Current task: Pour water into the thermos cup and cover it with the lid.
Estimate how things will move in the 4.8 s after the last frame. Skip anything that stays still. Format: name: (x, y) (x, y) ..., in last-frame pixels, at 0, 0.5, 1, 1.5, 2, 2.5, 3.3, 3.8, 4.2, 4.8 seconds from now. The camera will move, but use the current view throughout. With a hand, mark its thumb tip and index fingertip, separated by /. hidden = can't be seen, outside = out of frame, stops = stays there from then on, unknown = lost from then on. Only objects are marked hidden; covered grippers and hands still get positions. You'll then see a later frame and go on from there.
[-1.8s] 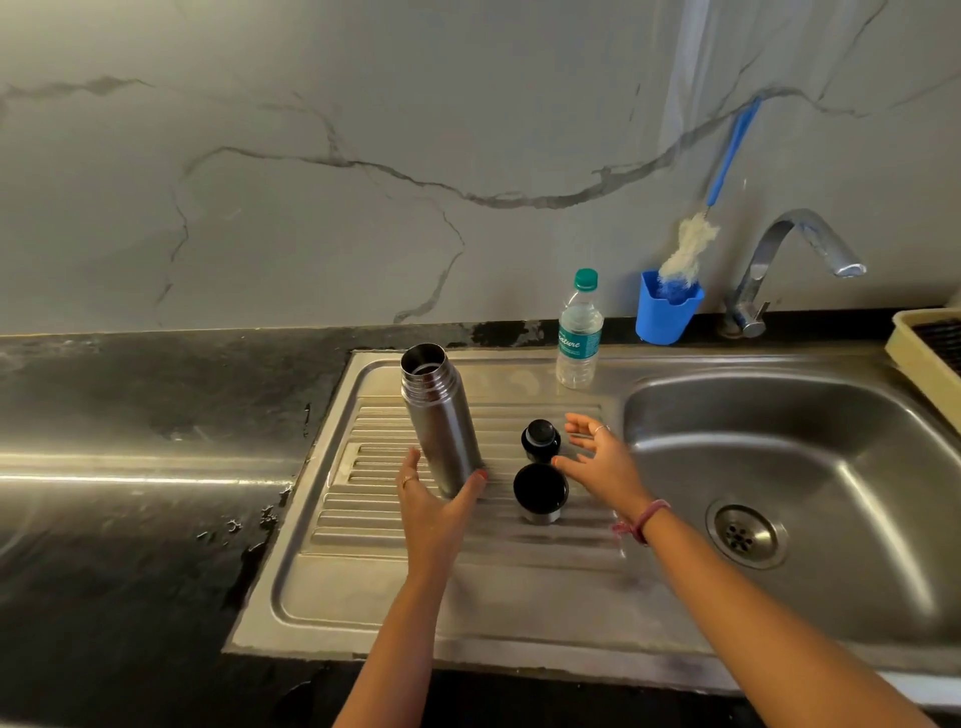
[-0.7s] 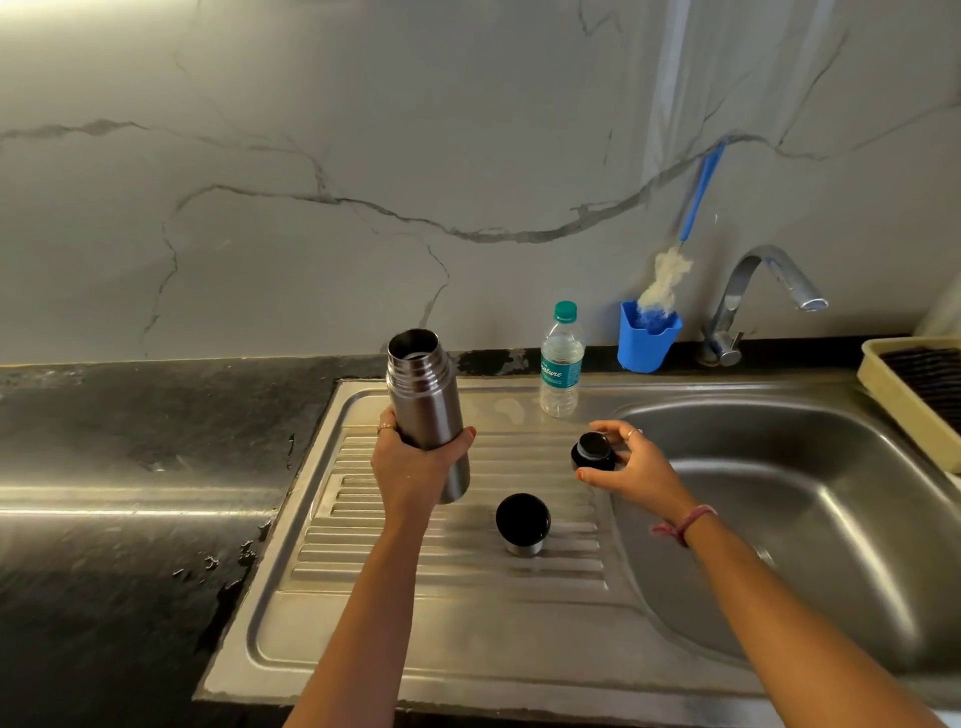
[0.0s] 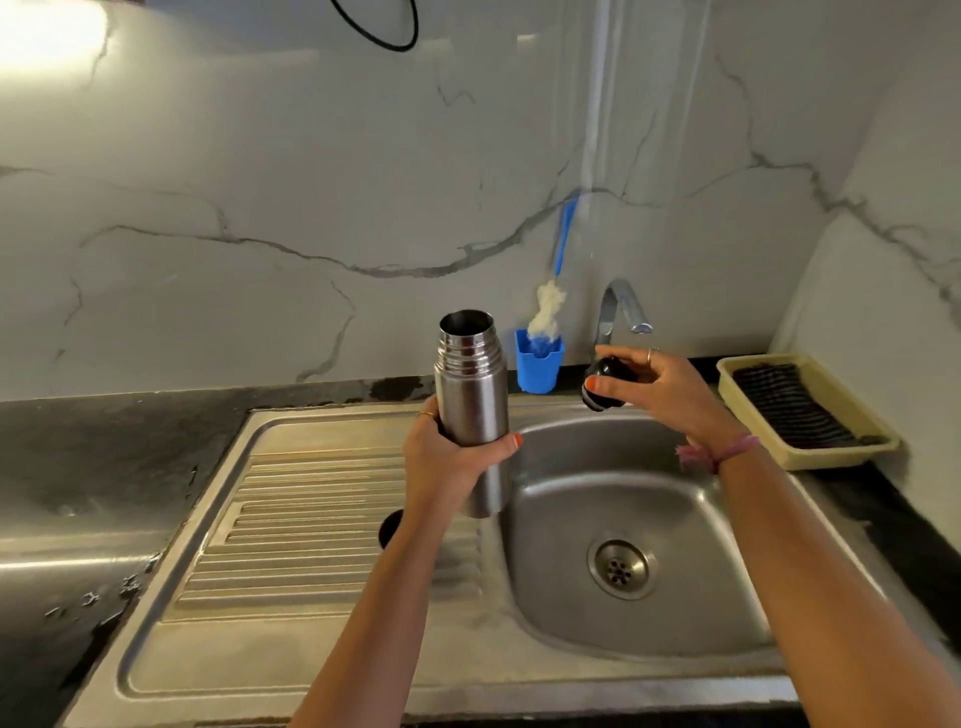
steel thermos flask: (475, 413) (550, 464) (580, 487) (591, 495) (593, 494) (586, 490) (591, 493) (595, 495) (600, 493) (618, 501)
black thermos stopper: (607, 383) (645, 366) (621, 374) (624, 408) (620, 411) (610, 407) (608, 410) (612, 405) (622, 411) (662, 429)
left hand: (519, 442)/(466, 398) (595, 496)/(538, 444) (625, 522)/(567, 466) (632, 524)/(582, 468) (638, 522)/(581, 466) (634, 515)/(573, 462) (636, 519)/(584, 467) (641, 519)/(588, 470) (651, 520)/(597, 466) (650, 548)/(619, 480)
right hand: (590, 383)/(593, 350) (628, 371)/(632, 335) (630, 390)/(600, 338) (617, 423)/(579, 363) (636, 454)/(585, 358) (612, 450)/(582, 366) (614, 450)/(576, 391) (584, 427)/(615, 386) (578, 439)/(623, 379) (638, 477)/(601, 437)

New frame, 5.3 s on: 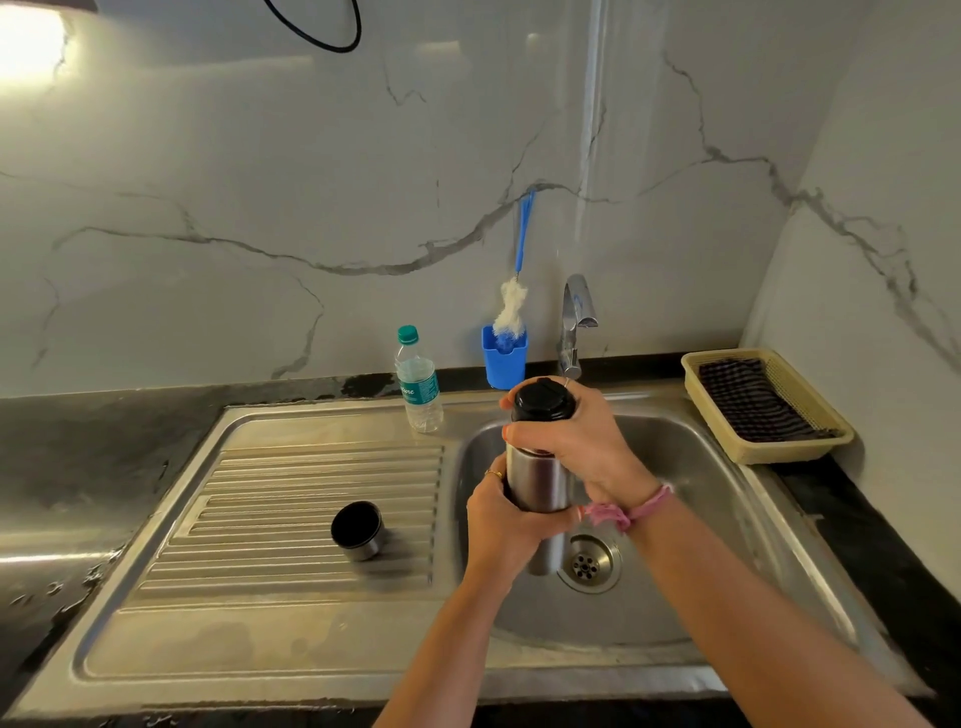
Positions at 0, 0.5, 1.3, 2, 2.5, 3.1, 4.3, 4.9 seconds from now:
steel thermos flask: (539, 485) (523, 486) (309, 524) (241, 543) (291, 533) (392, 505) (427, 492) (424, 492)
black thermos stopper: (544, 404) (528, 399) (295, 426) (241, 449) (296, 440) (403, 416) hidden hidden
steel cup lid with black interior: (357, 530) (357, 530) (338, 532) (323, 533) (412, 463) (455, 385) (358, 397) (360, 395)
left hand: (584, 519)/(539, 469) (569, 516)/(521, 465) (354, 549)/(314, 500) (283, 573)/(247, 519) (331, 565)/(296, 511) (427, 538)/(395, 484) (463, 517)/(428, 460) (459, 515)/(424, 457)
right hand: (502, 433)/(507, 400) (482, 424)/(493, 391) (443, 472)/(449, 479) (342, 563)/(367, 503) (427, 479)/(464, 434) (479, 395)/(502, 355) (415, 433)/(419, 349) (421, 449)/(410, 350)

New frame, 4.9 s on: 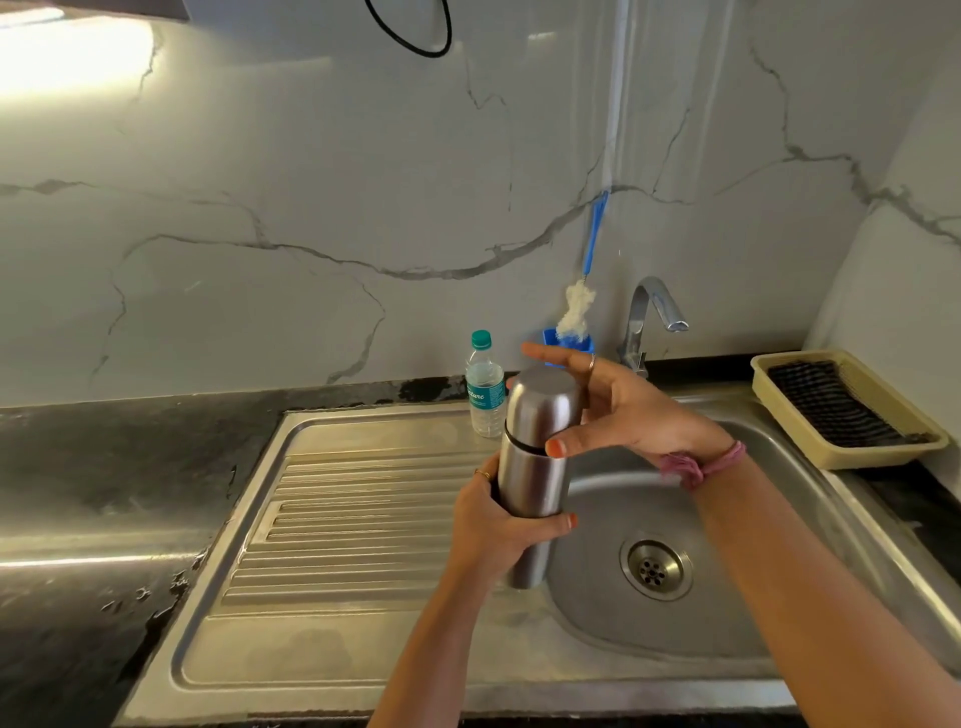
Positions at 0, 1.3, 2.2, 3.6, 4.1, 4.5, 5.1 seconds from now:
steel thermos flask: (530, 500) (505, 496) (494, 505) (475, 493) (469, 498) (448, 497) (406, 473)
steel cup lid with black interior: (544, 408) (501, 401) (492, 409) (466, 408) (468, 410) (424, 396) (407, 391)
left hand: (572, 524)/(524, 464) (546, 514)/(505, 463) (536, 525)/(491, 471) (516, 510)/(473, 463) (496, 530)/(472, 470) (474, 521)/(458, 474) (439, 488)/(421, 447)
right hand: (550, 459)/(525, 357) (518, 450)/(497, 365) (502, 447)/(487, 354) (439, 445)/(467, 377) (433, 437)/(427, 358) (393, 411)/(392, 388) (379, 486)/(395, 418)

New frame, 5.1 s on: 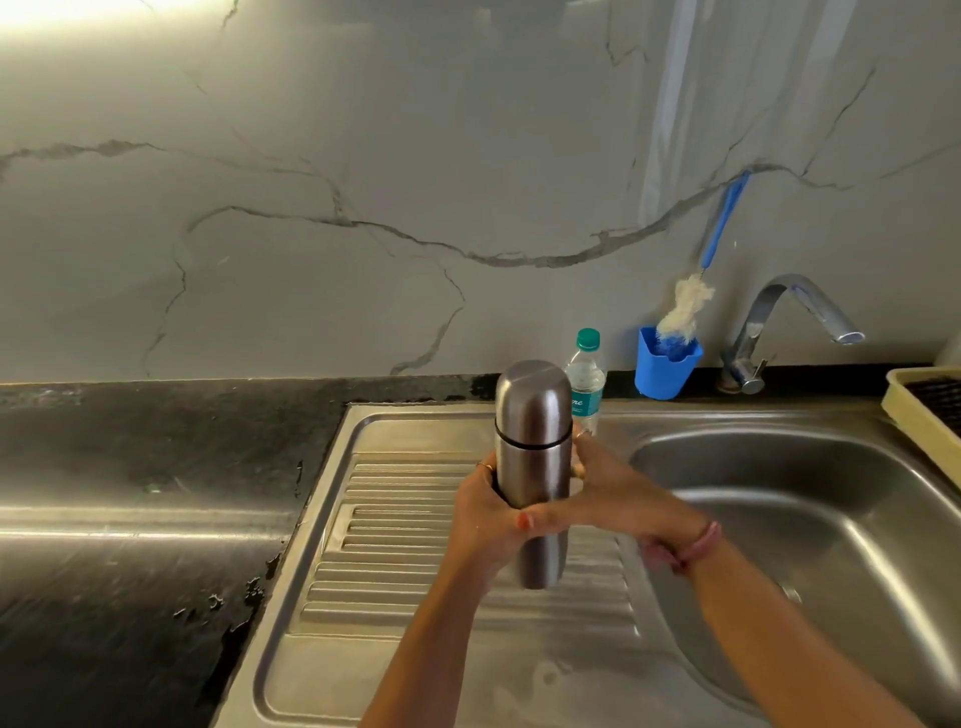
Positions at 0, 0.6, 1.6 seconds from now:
steel thermos flask: (535, 500) (469, 412) (448, 396)
steel cup lid with black interior: (533, 402) (464, 338) (443, 334)
left hand: (574, 521)/(540, 466) (456, 452)/(419, 407) (399, 462)/(391, 445)
right hand: (515, 520)/(518, 434) (442, 410)/(462, 379) (423, 389)/(449, 367)

